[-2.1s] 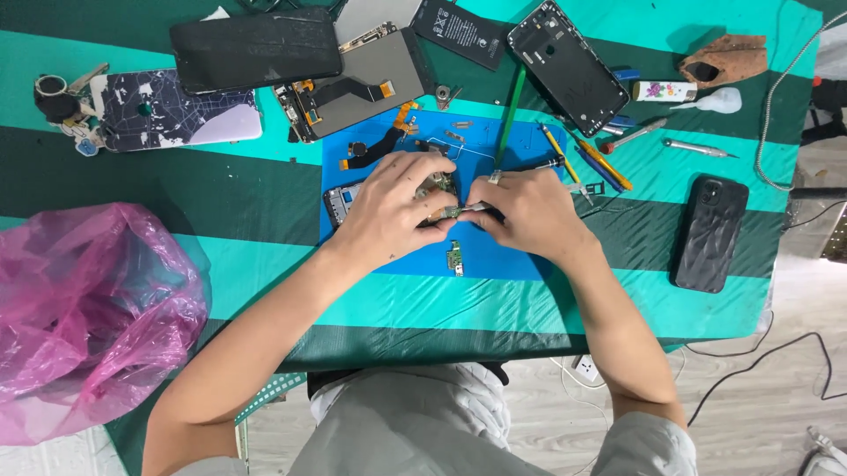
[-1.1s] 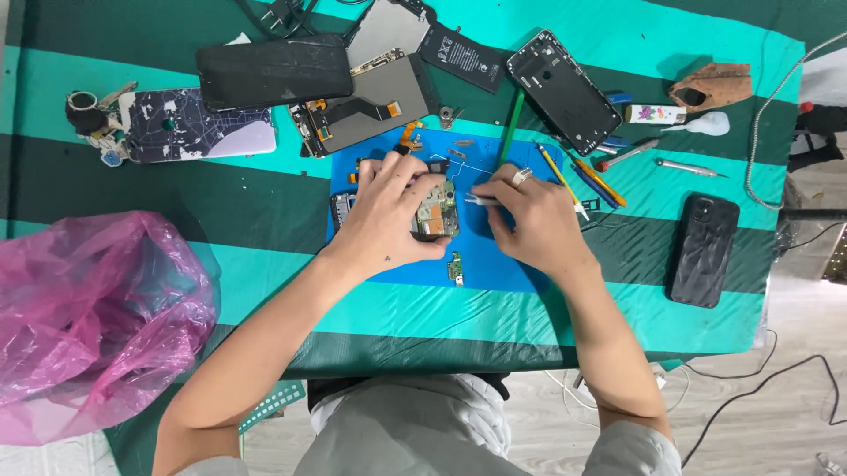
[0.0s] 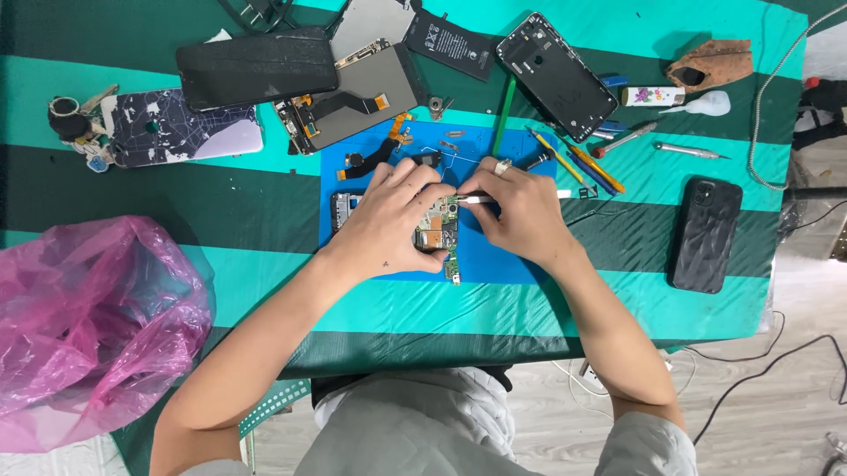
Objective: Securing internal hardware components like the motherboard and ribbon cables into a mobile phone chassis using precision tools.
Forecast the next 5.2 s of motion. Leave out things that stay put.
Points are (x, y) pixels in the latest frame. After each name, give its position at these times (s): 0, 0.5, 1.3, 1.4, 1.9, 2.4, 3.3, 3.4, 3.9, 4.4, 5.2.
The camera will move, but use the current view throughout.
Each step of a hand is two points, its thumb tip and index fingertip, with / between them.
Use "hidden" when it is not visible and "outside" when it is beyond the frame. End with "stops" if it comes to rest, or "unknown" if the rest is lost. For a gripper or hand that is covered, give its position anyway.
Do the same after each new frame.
open phone chassis with motherboard: (394, 218) (395, 219) (397, 222) (397, 222) (402, 226) (405, 232) (398, 237) (399, 237) (397, 240) (395, 238) (393, 233)
left hand: (439, 253)/(449, 198) (439, 256)/(443, 195) (440, 256)/(446, 201) (441, 258)/(444, 204) (440, 268)/(450, 214) (440, 275)/(453, 222) (439, 275)/(451, 220) (441, 274)/(452, 218) (442, 275)/(448, 219) (437, 269)/(446, 218) (446, 256)/(441, 204)
right hand: (465, 194)/(461, 195) (482, 192)/(480, 189) (465, 199)/(461, 193) (464, 200)/(463, 195) (469, 214)/(470, 210) (471, 225)/(475, 219) (464, 219)/(472, 216) (467, 221)/(474, 215) (473, 226)/(465, 222) (460, 226)/(463, 221) (454, 212)/(456, 207)

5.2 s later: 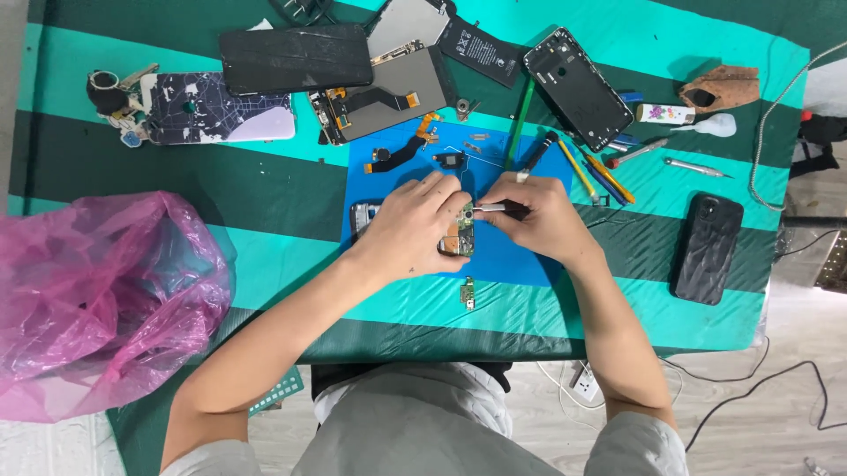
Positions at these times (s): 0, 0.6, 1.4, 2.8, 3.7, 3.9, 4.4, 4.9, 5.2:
open phone chassis with motherboard: (413, 227) (435, 207) (461, 206) (474, 212) (463, 214) (469, 217) (471, 215) (462, 213) (463, 217)
metal tweezers with black grip: (503, 208) hidden hidden (498, 232) hidden hidden hidden hidden hidden
left hand: (463, 253)/(463, 202) (482, 246)/(453, 169) (487, 259)/(457, 184) (483, 242)/(460, 209) (469, 205)/(442, 193) (469, 203)/(442, 197) (462, 194)/(449, 165) stops
right hand: (475, 211)/(478, 205) (461, 229)/(467, 212) (467, 230)/(467, 212) (504, 266)/(479, 212) (497, 225)/(470, 224) (495, 221)/(464, 226) (500, 210)/(459, 187) (504, 209)/(467, 197) (510, 209)/(466, 210)

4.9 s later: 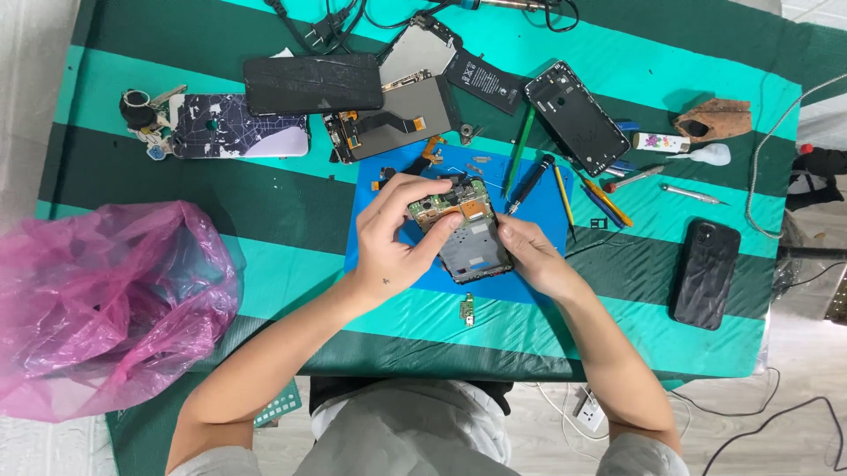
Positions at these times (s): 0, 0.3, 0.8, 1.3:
open phone chassis with motherboard: (462, 230) (461, 233) (449, 232) (423, 236)
metal tweezers with black grip: hidden hidden (508, 251) (518, 233)
left hand: (455, 209)/(451, 184) (459, 209)/(452, 185) (447, 205)/(439, 170) (445, 197)/(442, 169)
right hand: (503, 228)/(467, 216) (509, 228)/(467, 228) (504, 224)/(491, 257) (524, 246)/(520, 240)

